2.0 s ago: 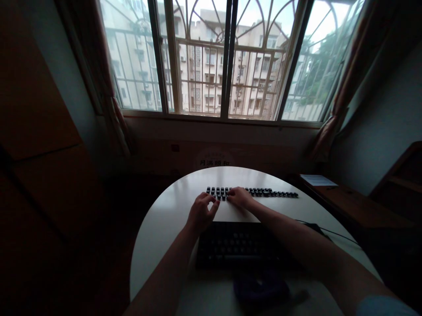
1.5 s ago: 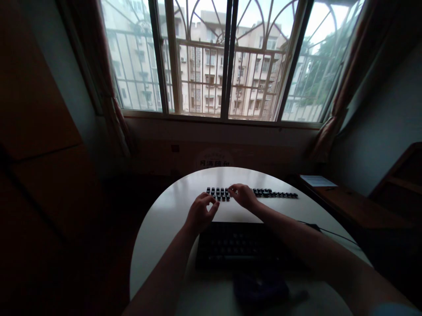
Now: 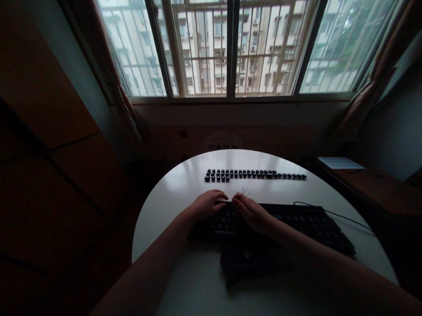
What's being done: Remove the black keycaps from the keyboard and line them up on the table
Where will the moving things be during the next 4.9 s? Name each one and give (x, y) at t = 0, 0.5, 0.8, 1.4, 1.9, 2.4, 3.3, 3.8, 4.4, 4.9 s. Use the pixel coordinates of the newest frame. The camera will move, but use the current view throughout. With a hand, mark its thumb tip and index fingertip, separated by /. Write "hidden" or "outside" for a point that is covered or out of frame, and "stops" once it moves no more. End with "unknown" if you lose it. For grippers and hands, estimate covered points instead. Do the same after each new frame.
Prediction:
wire keycap puller: (241, 196) (239, 200) (249, 193) (236, 204) (237, 201) (247, 195) hidden hidden hidden (256, 190)
black keycap: hidden hidden (233, 201) (230, 198) (228, 196) (219, 188) (234, 184) (232, 180) stops
left hand: (225, 206)/(229, 200) (225, 206)/(229, 202) (223, 206)/(227, 204) (232, 204)/(235, 205) (226, 199)/(231, 198) (219, 189)/(224, 184) (215, 186)/(219, 185) (216, 194)/(217, 195) (216, 194)/(218, 194) (218, 195)/(220, 198)
right hand: (233, 201)/(233, 207) (231, 207)/(229, 209) (247, 189)/(244, 196) (234, 205)/(232, 206) (236, 202)/(235, 207) (246, 192)/(239, 193) (235, 187)/(234, 185) (233, 182)/(233, 181) (234, 178)/(233, 176) (268, 167)/(255, 185)

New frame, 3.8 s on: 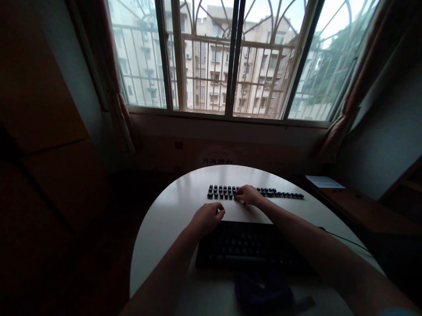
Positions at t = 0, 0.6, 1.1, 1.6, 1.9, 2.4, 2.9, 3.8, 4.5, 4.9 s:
wire keycap puller: hidden hidden (268, 209) (263, 212) (261, 211) (257, 214) (257, 217) (266, 212) hidden hidden
black keycap: hidden hidden hidden hidden hidden hidden hidden (237, 207) (250, 216) (250, 206)
left hand: (224, 212)/(224, 213) (224, 212)/(225, 212) (227, 213)/(228, 217) (228, 218)/(228, 222) (232, 215)/(228, 221) (233, 215)/(229, 221) (232, 214)/(228, 220) (239, 207)/(238, 213) (251, 216)/(249, 222) (232, 208)/(230, 213)
right hand: (237, 199)/(236, 198) (239, 194)/(237, 193) (281, 187)/(266, 204) (260, 208)/(255, 217) (257, 210)/(254, 219) (251, 218)/(251, 227) (250, 223)/(250, 229) (264, 213)/(262, 219) (254, 220)/(248, 215) (253, 208)/(251, 206)

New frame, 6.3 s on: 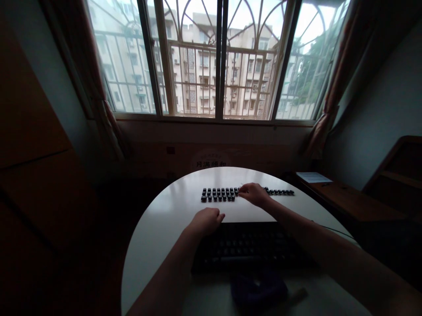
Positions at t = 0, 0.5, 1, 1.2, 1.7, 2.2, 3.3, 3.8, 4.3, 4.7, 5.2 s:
wire keycap puller: hidden hidden hidden hidden (256, 197) (264, 215) (259, 215) (256, 217) stops
left hand: (224, 215)/(219, 221) (224, 216)/(218, 221) (224, 216)/(218, 222) (224, 216)/(218, 222) (225, 215)/(218, 222) (234, 220)/(232, 213) (239, 226)/(238, 219) stops
right hand: (239, 194)/(239, 194) (236, 198)/(234, 195) (237, 198)/(237, 198) (236, 198)/(237, 199) (265, 177)/(248, 192) (253, 217)/(249, 220) (251, 221)/(252, 226) (248, 227)/(250, 230) stops

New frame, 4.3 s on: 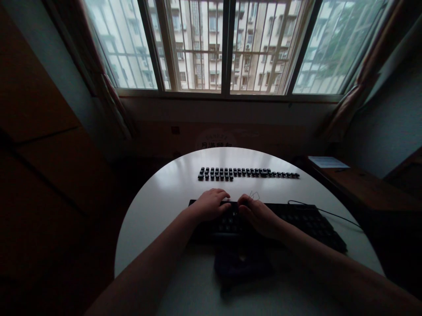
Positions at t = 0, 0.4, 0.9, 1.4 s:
right hand: (238, 208)/(240, 210) (240, 207)/(240, 210) (240, 206)/(240, 210) (245, 199)/(245, 203)

